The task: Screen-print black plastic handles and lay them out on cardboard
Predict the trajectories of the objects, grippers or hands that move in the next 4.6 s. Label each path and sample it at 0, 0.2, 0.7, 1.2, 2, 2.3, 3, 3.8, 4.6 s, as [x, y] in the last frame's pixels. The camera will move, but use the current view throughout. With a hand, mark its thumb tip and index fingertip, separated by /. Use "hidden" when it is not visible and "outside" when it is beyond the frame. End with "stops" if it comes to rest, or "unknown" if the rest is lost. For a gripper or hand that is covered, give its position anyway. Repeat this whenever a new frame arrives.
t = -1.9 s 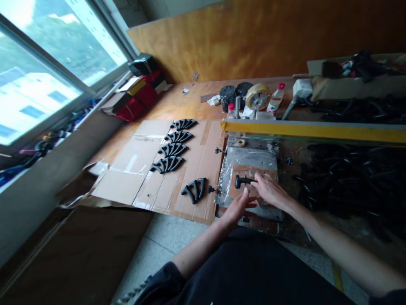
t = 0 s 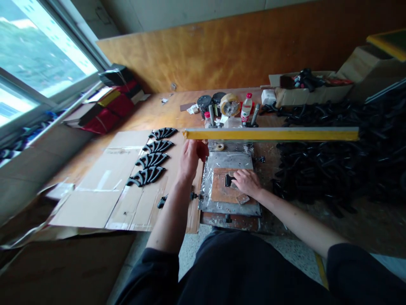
hinged aluminium printing screen: [263, 134] [247, 177] [241, 182] [241, 183] [264, 134] stops
small ink squeegee: hidden [233, 147] [229, 177] [233, 190] [232, 139] [232, 124] stops
black plastic handle: [185, 192] [185, 192] [185, 192] [185, 192] [185, 192] [185, 192] [185, 192] [182, 189] [148, 193]
black plastic handle: [179, 195] [179, 195] [179, 195] [179, 195] [179, 195] [179, 195] [179, 195] [175, 191] [141, 191]
black plastic handle: [172, 198] [172, 198] [172, 198] [172, 198] [172, 198] [172, 198] [172, 198] [166, 194] [133, 191]
black plastic handle: [162, 202] [162, 202] [162, 202] [162, 202] [162, 202] [162, 202] [162, 202] [138, 194] [119, 189]
black plastic handle: [231, 180] hidden hidden hidden [232, 178] [215, 187] [178, 197] [148, 204] [116, 196]
left hand: [190, 134]/[207, 143] [201, 170]/[209, 172] [212, 189]/[210, 183] [212, 189]/[210, 183] [195, 149]/[206, 145] [219, 186]/[227, 190] unknown
right hand: [233, 181]/[235, 180] [265, 162]/[263, 162] [235, 178]/[232, 180] [237, 189]/[231, 190] [240, 179]/[243, 178] [226, 190]/[225, 190] [238, 179]/[241, 178] [178, 202]/[185, 199] [193, 189]/[190, 186]

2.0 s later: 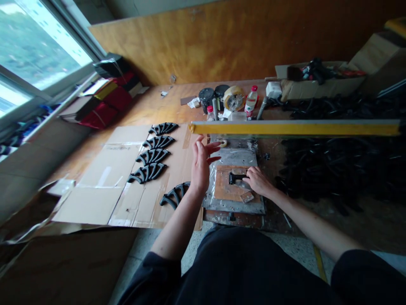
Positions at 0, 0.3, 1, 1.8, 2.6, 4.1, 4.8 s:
hinged aluminium printing screen: [279, 128] [279, 128] [279, 128] [279, 128] [279, 128] [245, 181] [258, 159]
small ink squeegee: [238, 136] [238, 120] [238, 120] [238, 120] [238, 120] [241, 178] [253, 121]
black plastic handle: [188, 186] [188, 186] [188, 186] [185, 188] [151, 191] [154, 192] [154, 192]
black plastic handle: [181, 191] [181, 191] [181, 191] [179, 189] [144, 190] [148, 193] [148, 193]
black plastic handle: [176, 196] [176, 196] [176, 196] [172, 192] [137, 190] [141, 194] [141, 194]
black plastic handle: [168, 201] [168, 201] [168, 201] [160, 196] [128, 191] [134, 195] [134, 195]
black plastic handle: [238, 177] [220, 189] [184, 197] [155, 204] [120, 195] [126, 198] [126, 198]
left hand: [200, 147]/[211, 143] [224, 185]/[232, 190] unknown
right hand: [245, 178]/[248, 177] [230, 189]/[229, 189] [243, 177]/[246, 176] [180, 201]/[188, 197] [196, 187]/[192, 184] [244, 184]/[239, 187] [277, 136]/[276, 139]

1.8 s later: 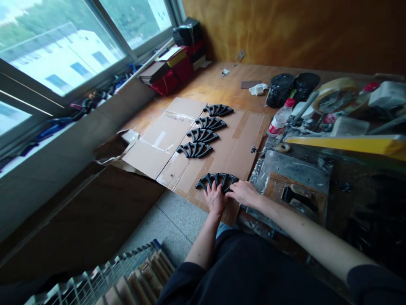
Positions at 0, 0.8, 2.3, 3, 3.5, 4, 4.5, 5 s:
hinged aluminium printing screen: [352, 144] [352, 144] [300, 202] [365, 197] [390, 167] [390, 167] [399, 187] [302, 203]
small ink squeegee: [349, 127] [349, 127] [366, 227] outside outside outside outside outside
black plastic handle: [232, 181] [196, 168] [201, 173] stops
black plastic handle: [225, 180] [191, 165] [196, 171] stops
black plastic handle: [217, 180] [185, 162] [191, 169] stops
black plastic handle: [209, 180] [180, 161] [186, 168] stops
black plastic handle: [202, 185] [173, 163] [180, 169] stops
black plastic handle: [298, 198] [298, 198] hidden hidden [288, 204] [273, 196] [260, 189] [249, 183]
black plastic handle: hidden hidden hidden hidden hidden [375, 223] [296, 197] hidden
left hand: [226, 194]/[220, 185] [193, 176]/[189, 165] [272, 195]/[266, 184] [305, 161]/[308, 165] [298, 202]/[298, 212] unknown
right hand: [226, 193]/[232, 192] [249, 189]/[244, 183] [317, 213]/[308, 213] outside/[402, 176] [301, 209]/[299, 209] [351, 231]/[358, 229] [312, 206]/[301, 198] [321, 183]/[329, 169]

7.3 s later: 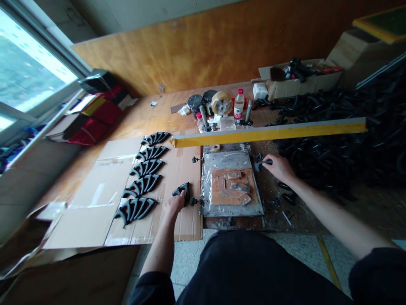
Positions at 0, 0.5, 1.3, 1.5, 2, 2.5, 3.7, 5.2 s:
hinged aluminium printing screen: [260, 134] [260, 151] [241, 182] [241, 182] [247, 180] [259, 133] stops
small ink squeegee: [227, 124] [227, 124] [230, 194] [226, 187] [225, 130] stops
black plastic handle: [263, 163] [231, 181] hidden hidden hidden [232, 180] [201, 183] [170, 200]
black plastic handle: hidden hidden hidden hidden hidden hidden [262, 165] [224, 181]
right hand: [263, 166]/[261, 165] [242, 180]/[240, 178] [240, 189]/[236, 192] [238, 186]/[232, 188] [248, 139]/[246, 131] [236, 184]/[237, 183] [267, 169]/[263, 163] [226, 202]/[219, 187]

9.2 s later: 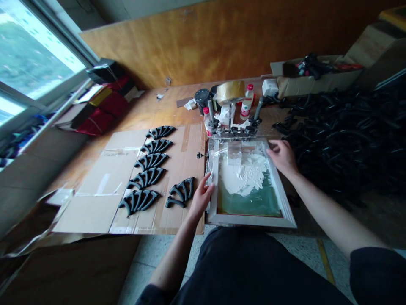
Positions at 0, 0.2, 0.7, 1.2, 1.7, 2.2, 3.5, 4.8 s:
hinged aluminium printing screen: [247, 182] [245, 181] [244, 181] [249, 182] [252, 141] stops
small ink squeegee: [234, 153] [234, 156] [237, 182] [239, 126] stops
black plastic handle: [191, 186] [191, 186] [191, 186] [191, 186] [191, 186] [191, 186] [190, 179] [193, 128]
black plastic handle: [185, 190] [185, 190] [185, 190] [185, 190] [185, 190] [185, 190] [182, 181] [188, 129]
black plastic handle: [178, 193] [178, 193] [178, 193] [178, 193] [178, 193] [178, 193] [174, 183] [183, 129]
black plastic handle: [174, 202] [174, 202] [174, 202] [174, 202] [174, 202] [174, 202] [167, 188] [180, 130]
black plastic handle: hidden hidden hidden hidden [237, 179] [166, 210] [162, 196] [176, 132]
left hand: [214, 183]/[212, 175] [217, 186]/[213, 177] [217, 186]/[213, 178] [207, 174]/[212, 173] [205, 153]/[215, 153] [168, 208]/[182, 214] [186, 191]/[181, 187] [192, 149]/[187, 144]
right hand: [265, 151]/[266, 142] [236, 162]/[237, 154] [244, 185]/[237, 186] [249, 140]/[248, 129] [246, 179]/[248, 180] [187, 202]/[187, 198] [187, 186]/[188, 185] unknown

